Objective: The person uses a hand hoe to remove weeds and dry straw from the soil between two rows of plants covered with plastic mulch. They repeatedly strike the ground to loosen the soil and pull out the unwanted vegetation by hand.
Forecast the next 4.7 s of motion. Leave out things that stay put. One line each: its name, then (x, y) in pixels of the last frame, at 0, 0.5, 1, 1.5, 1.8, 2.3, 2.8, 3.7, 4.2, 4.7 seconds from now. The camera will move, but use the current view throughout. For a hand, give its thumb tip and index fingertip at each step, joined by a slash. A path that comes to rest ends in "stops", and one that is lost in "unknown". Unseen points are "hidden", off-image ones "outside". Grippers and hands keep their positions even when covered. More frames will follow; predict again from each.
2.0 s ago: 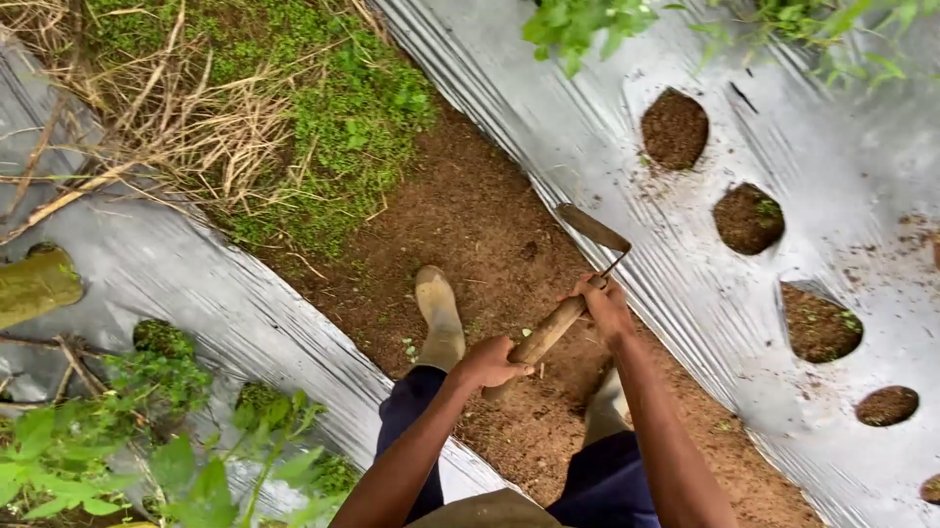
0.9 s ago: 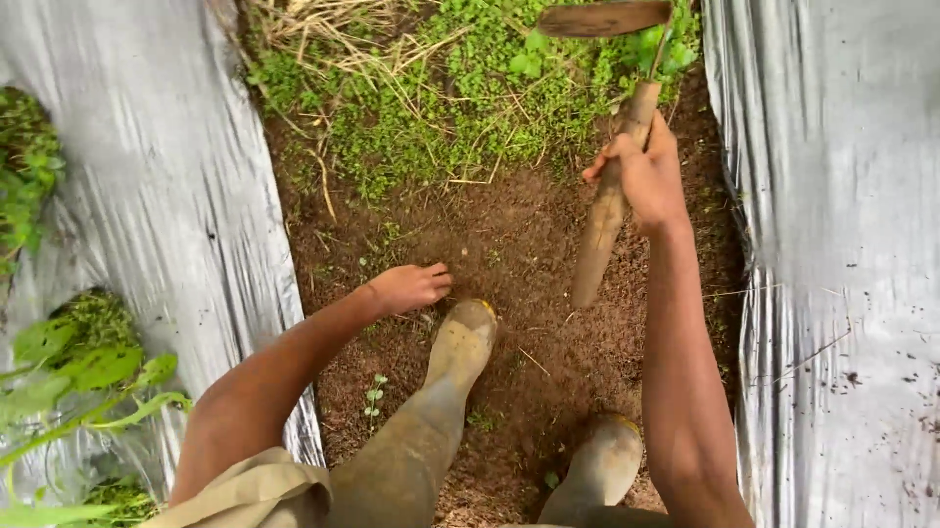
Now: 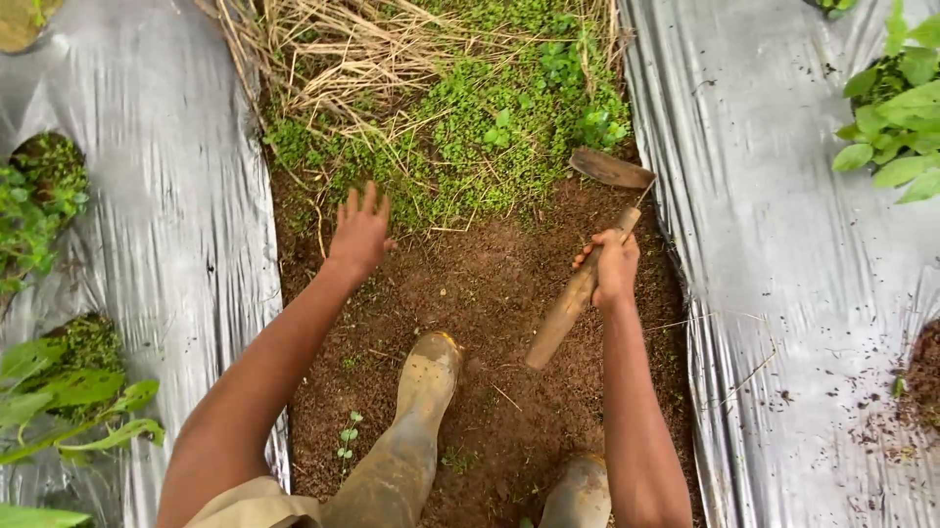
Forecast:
hand hoe with wooden handle: (602, 257) (541, 278) (603, 265) (571, 250) (600, 212) (575, 200) (562, 209) (575, 213) (556, 214) (562, 204)
left hand: (393, 246)/(386, 201) (512, 256)/(501, 243) (568, 208)/(581, 201) (587, 201)/(606, 193) (577, 138)/(610, 129) (565, 160)/(566, 146) (580, 150)/(581, 137) (574, 165)/(592, 156) (561, 160)/(576, 152) (565, 142)/(565, 143)
right hand: (596, 234)/(604, 234) (540, 266)/(542, 266) (592, 254)/(596, 261) (576, 236)/(579, 239) (600, 202)/(601, 204) (578, 187)/(588, 191) (568, 190)/(594, 205) (584, 199)/(591, 198) (565, 200)/(570, 201) (570, 189)/(576, 193)

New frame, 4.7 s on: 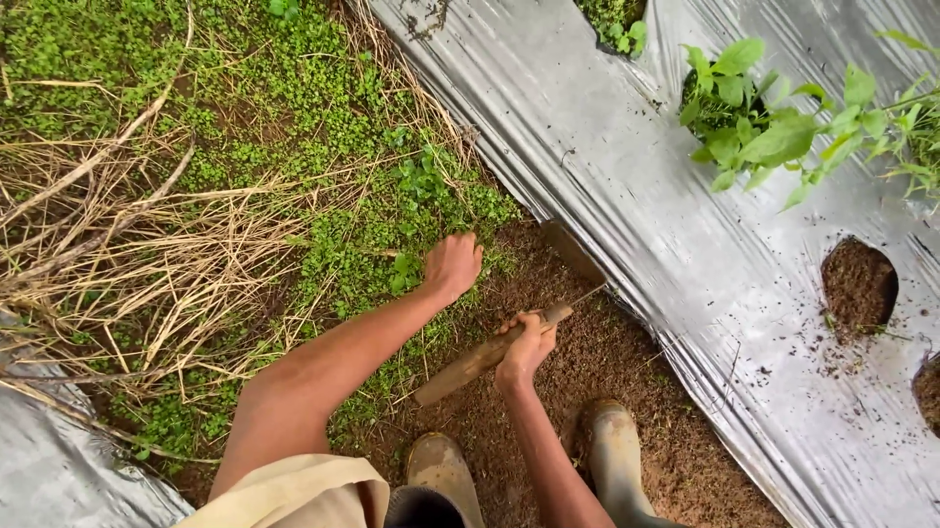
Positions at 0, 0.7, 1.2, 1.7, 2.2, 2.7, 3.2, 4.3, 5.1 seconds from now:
hand hoe with wooden handle: (524, 331) (500, 328) (505, 341) (490, 359) (480, 362) (483, 353) (507, 332) (511, 332) (516, 353)
left hand: (475, 252)/(472, 249) (480, 259)/(478, 274) (474, 258)/(469, 268) (489, 251)/(496, 232) (460, 282)/(479, 266) (458, 277)/(477, 263) (452, 280)/(464, 269) (442, 297)/(443, 282) (458, 303)/(467, 278)
right hand: (522, 313)/(530, 314) (495, 315)/(499, 314) (500, 323)/(507, 325) (490, 338)/(495, 338) (480, 339)/(480, 342) (483, 330)/(483, 335) (507, 310)/(511, 314) (511, 312)/(513, 312) (515, 330)/(521, 331)

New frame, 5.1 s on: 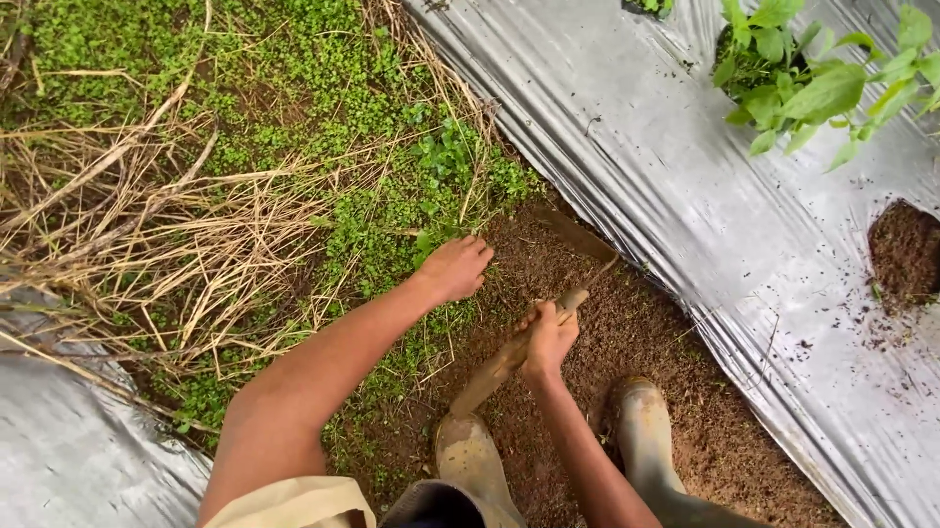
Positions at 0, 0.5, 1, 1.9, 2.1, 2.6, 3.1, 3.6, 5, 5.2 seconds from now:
hand hoe with wooden handle: (540, 329) (534, 328) (541, 331) (533, 327) (494, 348) (495, 343) (497, 343) (512, 353) (534, 384) (555, 382)
left hand: (481, 280)/(489, 255) (447, 283)/(453, 278) (479, 304)/(500, 280) (476, 306)/(475, 297) (476, 301)/(475, 274) (456, 295)/(456, 298) (439, 303)/(449, 310) (426, 334)/(433, 323) (436, 342)/(439, 343) (418, 354)/(422, 345)
right hand: (539, 306)/(545, 306) (535, 305)/(541, 305) (548, 307)/(552, 305) (536, 304)/(542, 302) (498, 323)/(499, 325) (493, 322)/(495, 323) (497, 319)/(500, 319) (512, 329)/(520, 332) (508, 380)/(507, 376) (553, 346)/(550, 356)

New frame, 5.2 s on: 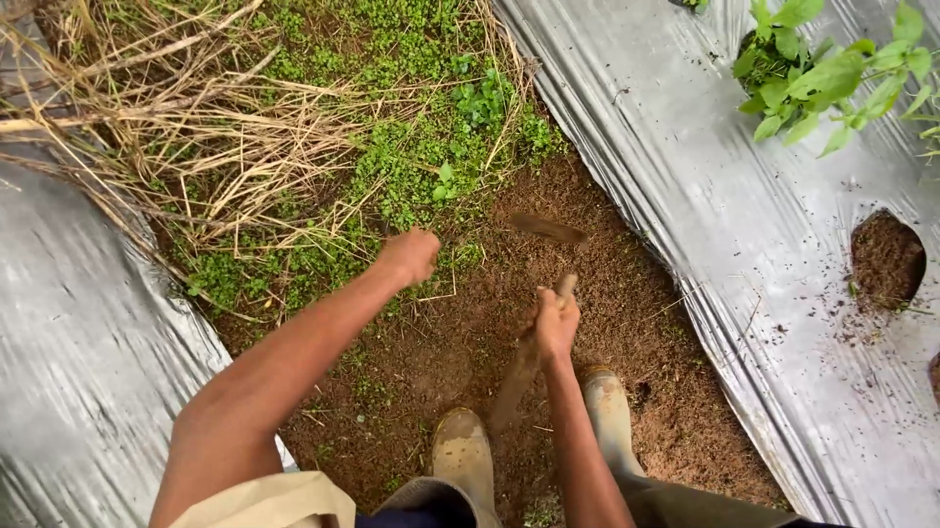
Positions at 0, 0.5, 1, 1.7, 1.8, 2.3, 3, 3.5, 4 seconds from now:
hand hoe with wooden handle: (546, 323) (559, 303) (518, 317) (512, 303) (484, 320) (521, 318) (490, 332) (468, 349) (516, 342)
left hand: (423, 276)/(428, 270) (462, 293)/(482, 263) (451, 290)/(458, 272) (441, 261)/(453, 231) (451, 253)/(467, 233) (451, 269)/(467, 252) (447, 273)/(454, 262) (471, 275)/(462, 263) (444, 273)/(457, 250)
right hand: (550, 289)/(546, 298) (567, 265)/(569, 280) (523, 287)/(520, 291) (519, 273)/(515, 276) (492, 290)/(485, 293) (531, 289)/(529, 289) (500, 306)/(497, 310) (464, 326)/(464, 333) (526, 315)/(525, 319)

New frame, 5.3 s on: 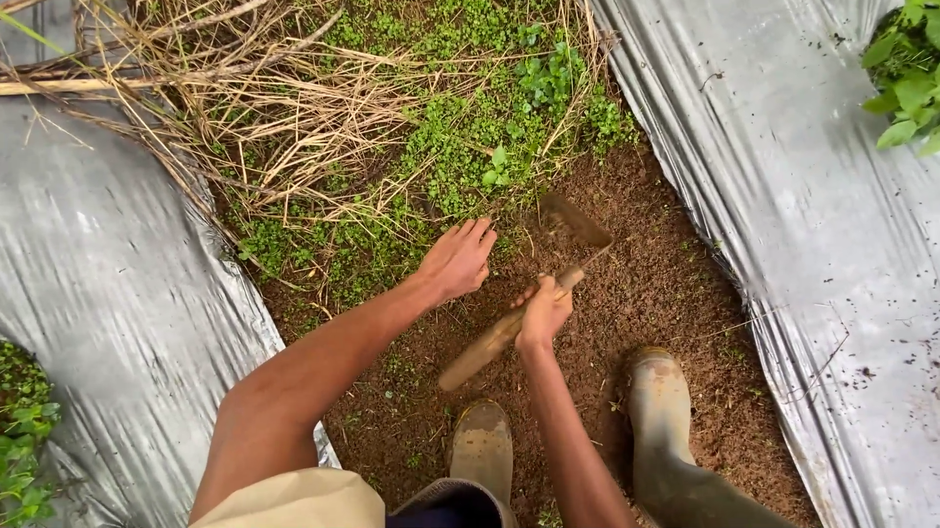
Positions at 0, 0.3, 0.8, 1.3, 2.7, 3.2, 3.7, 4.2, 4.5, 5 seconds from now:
hand hoe with wooden handle: (535, 305) (498, 329) (508, 329) (522, 324) (484, 326) (483, 332) (498, 316) (502, 322) (519, 317) (485, 333)
left hand: (481, 263)/(490, 238) (498, 259)/(488, 219) (483, 251)/(475, 245) (461, 272)/(465, 258) (453, 279)/(460, 252) (438, 299)/(450, 284) (410, 292)/(420, 284) (464, 307)/(483, 276) (452, 301)/(477, 276) (458, 273)/(451, 254)
right hand: (541, 278)/(543, 281) (494, 310)/(492, 313) (501, 310)/(499, 311) (528, 294)/(526, 292) (480, 302)/(478, 306) (477, 309)/(476, 311) (500, 292)/(501, 293) (504, 300)/(504, 307) (523, 287)/(527, 297) (478, 307)/(481, 314)

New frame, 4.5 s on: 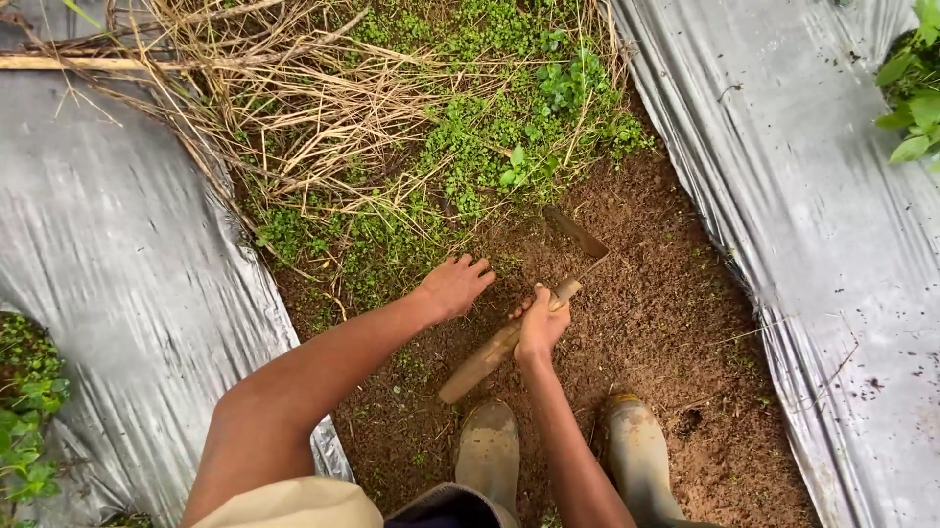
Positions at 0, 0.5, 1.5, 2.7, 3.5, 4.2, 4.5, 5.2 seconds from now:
hand hoe with wooden handle: (533, 318) (498, 333) (474, 358) (506, 325) (491, 331) (492, 335) (505, 333) (499, 339)
left hand: (465, 300)/(491, 276) (473, 272)/(467, 253) (449, 292)/(453, 279) (440, 315)/(470, 285) (432, 295)/(449, 286) (456, 312)/(458, 291) (450, 316)/(458, 301) (448, 294)/(448, 274)
right hand: (539, 288)/(542, 298) (492, 307)/(494, 314) (472, 333)/(469, 337) (506, 298)/(510, 302) (488, 308)/(490, 312) (489, 308)/(488, 318) (503, 303)/(502, 314) (497, 312)/(503, 320)

